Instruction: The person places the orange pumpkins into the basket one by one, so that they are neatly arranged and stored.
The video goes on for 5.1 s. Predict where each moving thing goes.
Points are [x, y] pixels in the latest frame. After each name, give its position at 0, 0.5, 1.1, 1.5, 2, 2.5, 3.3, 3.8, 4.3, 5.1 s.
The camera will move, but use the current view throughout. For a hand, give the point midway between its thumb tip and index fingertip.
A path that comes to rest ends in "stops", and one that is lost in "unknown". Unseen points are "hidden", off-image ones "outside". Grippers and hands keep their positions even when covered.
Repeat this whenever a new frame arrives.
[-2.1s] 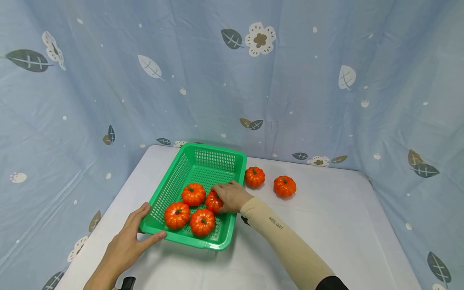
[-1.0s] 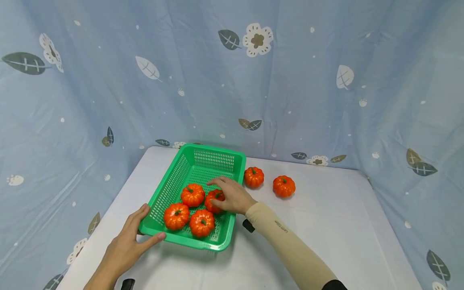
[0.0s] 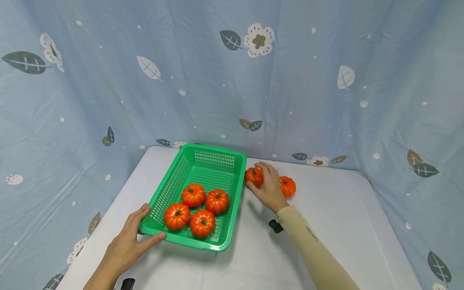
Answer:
small orange pumpkin: [286, 187] [286, 187] [284, 186] [285, 184] [285, 180] [280, 171] [247, 158] [222, 156] [206, 160] [203, 171]
right hand: [250, 174] [275, 176] [280, 183] [283, 183] [282, 179] [279, 170] [244, 159] [219, 156] [202, 160] [200, 170]

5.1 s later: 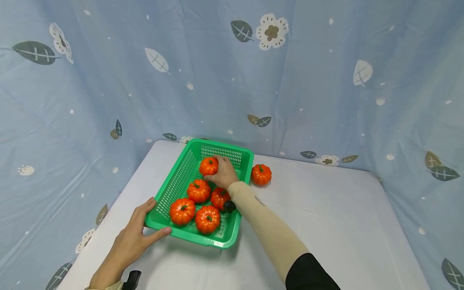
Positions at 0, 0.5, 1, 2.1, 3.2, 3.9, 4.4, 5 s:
right hand: [206, 166] [209, 168] [210, 170] [208, 162] [248, 152] [261, 174] stops

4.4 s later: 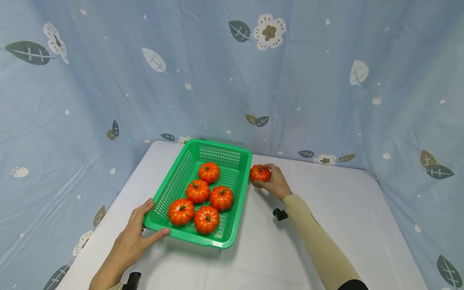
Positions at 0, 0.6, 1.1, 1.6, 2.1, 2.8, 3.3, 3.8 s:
small orange pumpkin: [260, 175] [262, 175] [266, 158] [256, 154] [241, 157] [227, 165] [225, 175] [227, 177]
right hand: [258, 176] [260, 176] [267, 157] [256, 154] [240, 157] [225, 167] [222, 176] [225, 180]

